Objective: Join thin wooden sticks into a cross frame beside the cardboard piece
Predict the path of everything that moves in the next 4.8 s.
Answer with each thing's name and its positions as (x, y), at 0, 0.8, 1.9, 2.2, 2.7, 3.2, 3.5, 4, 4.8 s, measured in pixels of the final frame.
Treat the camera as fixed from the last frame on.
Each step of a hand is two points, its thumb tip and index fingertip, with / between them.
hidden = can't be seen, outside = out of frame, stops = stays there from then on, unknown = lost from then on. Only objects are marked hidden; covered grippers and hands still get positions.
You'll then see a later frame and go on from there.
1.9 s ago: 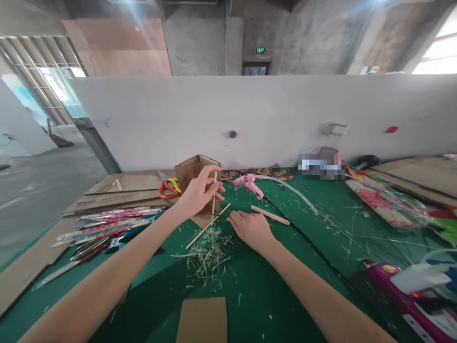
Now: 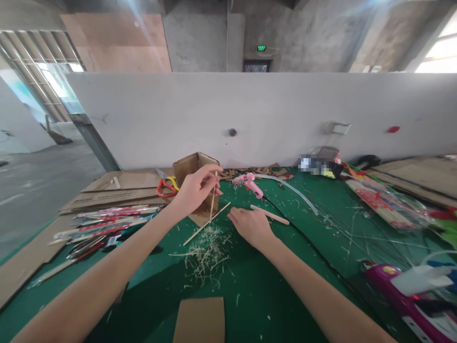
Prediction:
left hand: (220, 179)/(225, 172) (220, 178)/(222, 173) (220, 179)/(222, 172) (220, 180)/(221, 173) (220, 180)/(219, 184) (221, 183)/(217, 185) (221, 183)/(217, 185) (223, 185)/(216, 187) (222, 186)/(213, 187)

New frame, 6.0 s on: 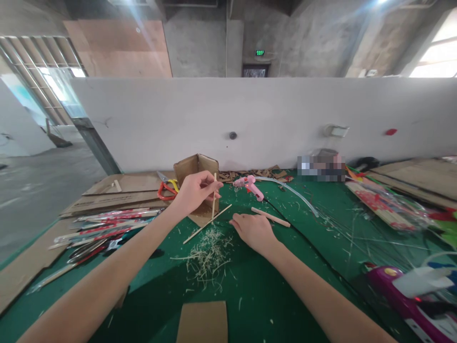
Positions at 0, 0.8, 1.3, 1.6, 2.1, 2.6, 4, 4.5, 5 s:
slim metal utility knife: (230, 222) (229, 211) (229, 228) (229, 225) (228, 225) (227, 224) (237, 228) stops
left hand: (221, 186)/(216, 188) (222, 181)/(225, 185) (222, 181)/(224, 176) (221, 181)/(219, 176) (220, 181)/(222, 177) (219, 181)/(221, 178) stops

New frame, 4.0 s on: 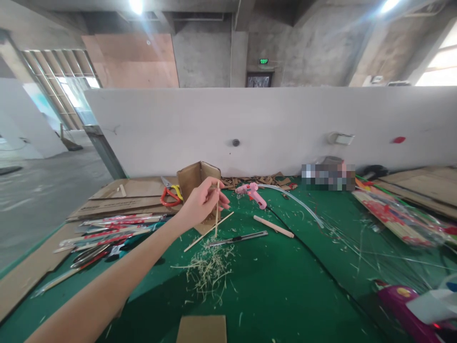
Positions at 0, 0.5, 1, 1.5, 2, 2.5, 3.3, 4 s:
slim metal utility knife: (239, 238) (239, 238) (239, 238) (240, 232) (232, 228) (232, 224) (233, 226) (234, 230)
left hand: (221, 191)/(222, 189) (222, 191)/(223, 190) (221, 190)/(223, 189) (218, 187)/(220, 176) (223, 192)/(227, 183) (223, 191)/(224, 183) (223, 191)/(221, 182) (224, 192)/(225, 182)

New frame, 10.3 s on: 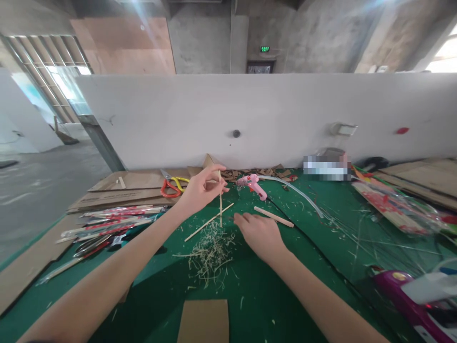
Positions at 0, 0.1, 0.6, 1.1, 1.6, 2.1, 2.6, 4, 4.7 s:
slim metal utility knife: (234, 222) (231, 222) (233, 221) (236, 211) (236, 212) (237, 214) (236, 212) (232, 223) (232, 223)
right hand: (243, 222)/(238, 217) (243, 222)/(237, 217) (242, 221)/(237, 217) (245, 216)/(239, 211) (243, 215)/(239, 210) (242, 216)/(242, 214) (241, 214)/(246, 218) (237, 220)/(245, 223) (235, 220)/(244, 224)

